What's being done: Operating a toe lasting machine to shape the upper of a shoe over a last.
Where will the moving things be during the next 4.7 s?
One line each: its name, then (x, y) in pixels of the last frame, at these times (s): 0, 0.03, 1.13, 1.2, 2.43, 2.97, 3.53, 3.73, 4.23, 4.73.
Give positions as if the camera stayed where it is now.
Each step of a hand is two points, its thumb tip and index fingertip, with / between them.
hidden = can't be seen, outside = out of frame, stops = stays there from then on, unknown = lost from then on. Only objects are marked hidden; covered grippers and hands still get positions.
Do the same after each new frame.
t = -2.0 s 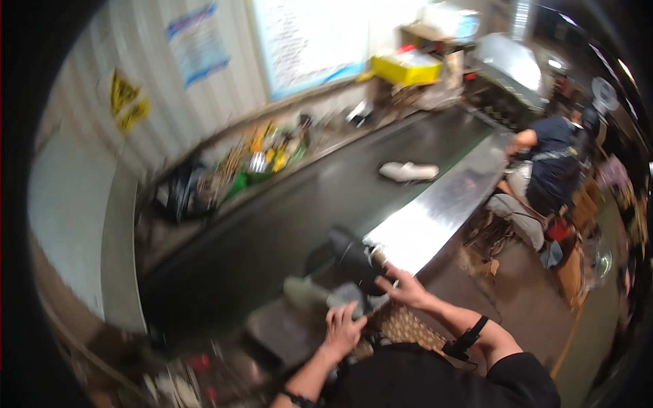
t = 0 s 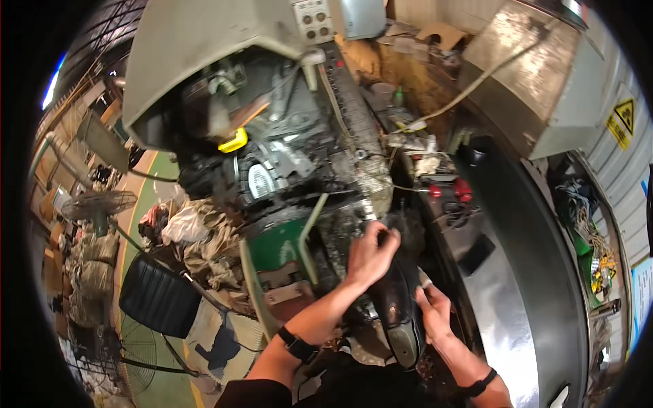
black leather shoe upper: (393, 287) (376, 284) (261, 195) (265, 195) (269, 198) (267, 197) (268, 201) (270, 202) (269, 202) (267, 194)
green shoe last: (402, 339) (388, 336) (283, 232) (285, 238) (286, 242) (284, 244) (285, 247) (286, 246) (286, 246) (285, 237)
left hand: (397, 237)/(383, 236) (372, 226)/(359, 227) (247, 217)/(255, 218) (250, 217)/(259, 218) (250, 214)/(259, 211) (249, 216)/(258, 218) (250, 219)/(260, 220) (251, 218)/(260, 219) (249, 218)/(260, 216) (254, 217)/(275, 211)
right hand: (417, 292)/(415, 285) (399, 285)/(396, 281) (283, 194)/(282, 198) (283, 196)/(286, 197) (285, 200)/(291, 196) (282, 200)/(291, 197) (285, 202)/(296, 197) (284, 200)/(300, 193) (289, 199)/(292, 198) (288, 201)/(276, 219)

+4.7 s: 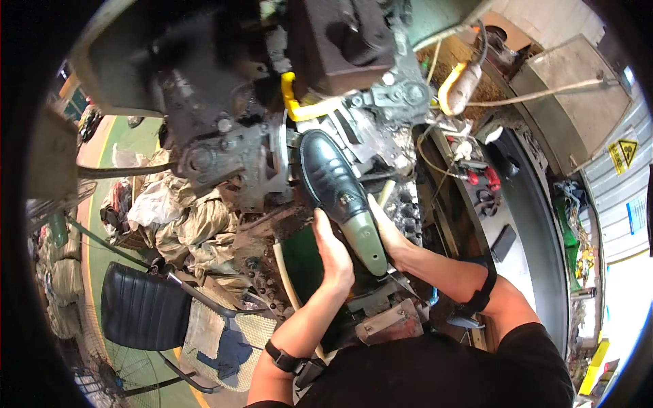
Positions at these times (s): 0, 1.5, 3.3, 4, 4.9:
black leather shoe upper: (331, 178) (335, 184) hidden (335, 185) (346, 192)
green shoe last: (362, 240) (356, 213) hidden (352, 209) (358, 219)
left hand: (313, 213)/(335, 202) (376, 223)/(323, 204) unknown
right hand: (372, 194)/(341, 213) (400, 238)/(402, 225) (392, 239)/(396, 233) (393, 238)/(397, 231) (345, 256)/(366, 193)

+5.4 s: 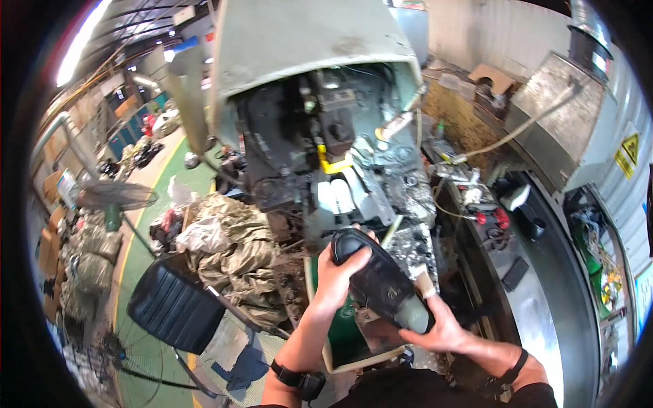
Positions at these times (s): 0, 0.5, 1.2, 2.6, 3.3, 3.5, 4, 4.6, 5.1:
black leather shoe upper: (374, 273) (471, 287) (579, 367) (580, 377) stops
green shoe last: (410, 312) (492, 327) (578, 368) (581, 377) stops
black leather shoe upper: (529, 224) (529, 224) (529, 224) (555, 335) (560, 332) (559, 333) (504, 321) (491, 333) (491, 327)
green shoe last: (516, 197) (516, 197) (516, 197) (533, 214) (551, 304) (559, 299) (542, 325) (534, 339) (540, 337)
left hand: (364, 251)/(357, 232) (462, 257)/(458, 255) (469, 292)/(470, 280) (511, 231)/(516, 212) (520, 347)/(525, 349) (542, 319)/(539, 322) (543, 295)/(537, 297) (531, 302)/(523, 296) (533, 295)/(526, 293)
right hand: (402, 330)/(416, 275) (472, 356)/(504, 318) (580, 384)/(576, 391) (555, 358)/(552, 356) (563, 363)/(561, 357) (568, 362)/(565, 356) (509, 346)/(522, 336) (507, 353)/(525, 348) (519, 354)/(532, 342)

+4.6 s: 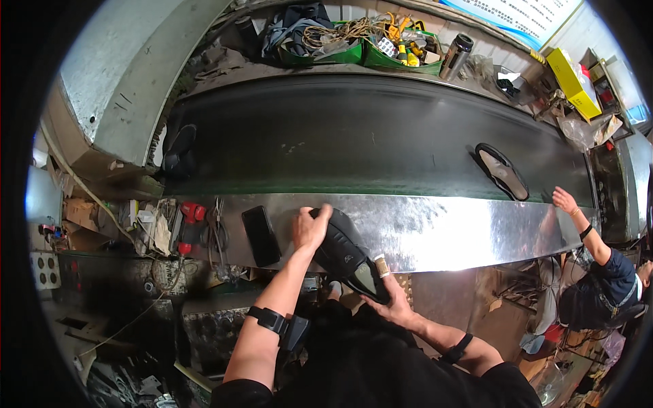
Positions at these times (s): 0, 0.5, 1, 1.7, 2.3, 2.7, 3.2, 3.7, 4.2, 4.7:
black leather shoe upper: (342, 250) (331, 259) (275, 321) (185, 371) (183, 368) (187, 362) (193, 362) (190, 359) (187, 361) (187, 365)
green shoe last: (367, 279) (363, 304) outside outside outside outside outside outside stops
left hand: (324, 210)/(310, 211) (308, 223)/(301, 227) (202, 354)/(206, 352) outside outside outside/(194, 403) outside/(194, 405) outside/(187, 404) outside outside/(190, 406)
right hand: (364, 299)/(378, 265) (372, 305)/(375, 259) (266, 357)/(252, 334) outside/(179, 402) (169, 398)/(172, 395) (174, 391)/(172, 376) (176, 391)/(175, 374) (176, 392)/(176, 388) (179, 397)/(171, 378) (180, 399)/(174, 380)

